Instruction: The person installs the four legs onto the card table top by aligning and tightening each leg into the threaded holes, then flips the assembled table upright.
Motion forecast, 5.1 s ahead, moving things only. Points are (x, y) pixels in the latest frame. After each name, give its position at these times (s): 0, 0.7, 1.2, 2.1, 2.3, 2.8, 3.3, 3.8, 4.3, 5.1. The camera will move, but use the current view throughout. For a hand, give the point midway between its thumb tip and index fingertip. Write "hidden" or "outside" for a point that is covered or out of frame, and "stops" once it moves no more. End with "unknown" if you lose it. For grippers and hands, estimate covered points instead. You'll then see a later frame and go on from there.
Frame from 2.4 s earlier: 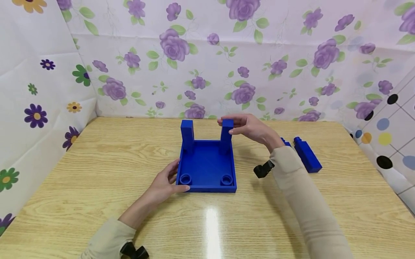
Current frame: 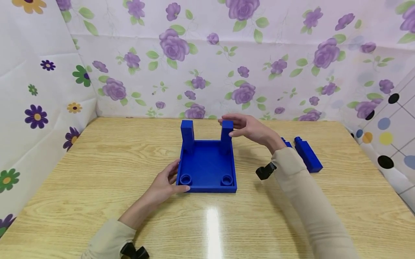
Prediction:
blue square table leg: (287, 144) (287, 144) (287, 144) (287, 144) (287, 144) (287, 144) (287, 144) (287, 144) (284, 154) (280, 150)
right hand: (222, 126) (221, 128) (220, 130) (222, 130) (221, 130) (221, 129) (257, 139) (287, 154) (287, 162) (286, 157)

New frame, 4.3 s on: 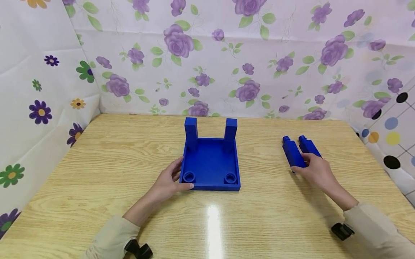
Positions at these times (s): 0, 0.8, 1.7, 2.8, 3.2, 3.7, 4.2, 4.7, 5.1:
blue square table leg: (293, 154) (290, 150) (266, 144) (207, 158) (192, 164) (188, 167) stops
right hand: (291, 161) (290, 157) (276, 139) (202, 142) (183, 150) (178, 154) (183, 155) (183, 156) (182, 160)

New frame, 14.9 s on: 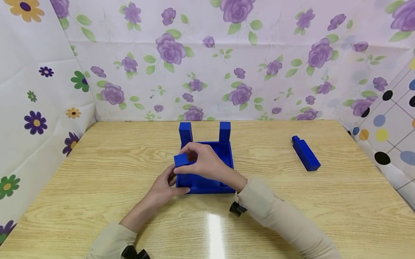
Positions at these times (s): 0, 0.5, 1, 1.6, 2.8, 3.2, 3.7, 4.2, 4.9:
blue square table leg: (305, 153) (305, 153) (305, 153) (305, 153) (305, 153) (305, 153) (305, 152) (302, 149) (290, 142)
right hand: (176, 163) (175, 164) (175, 162) (192, 159) (301, 151) (303, 155) (304, 159) (303, 154) (295, 144)

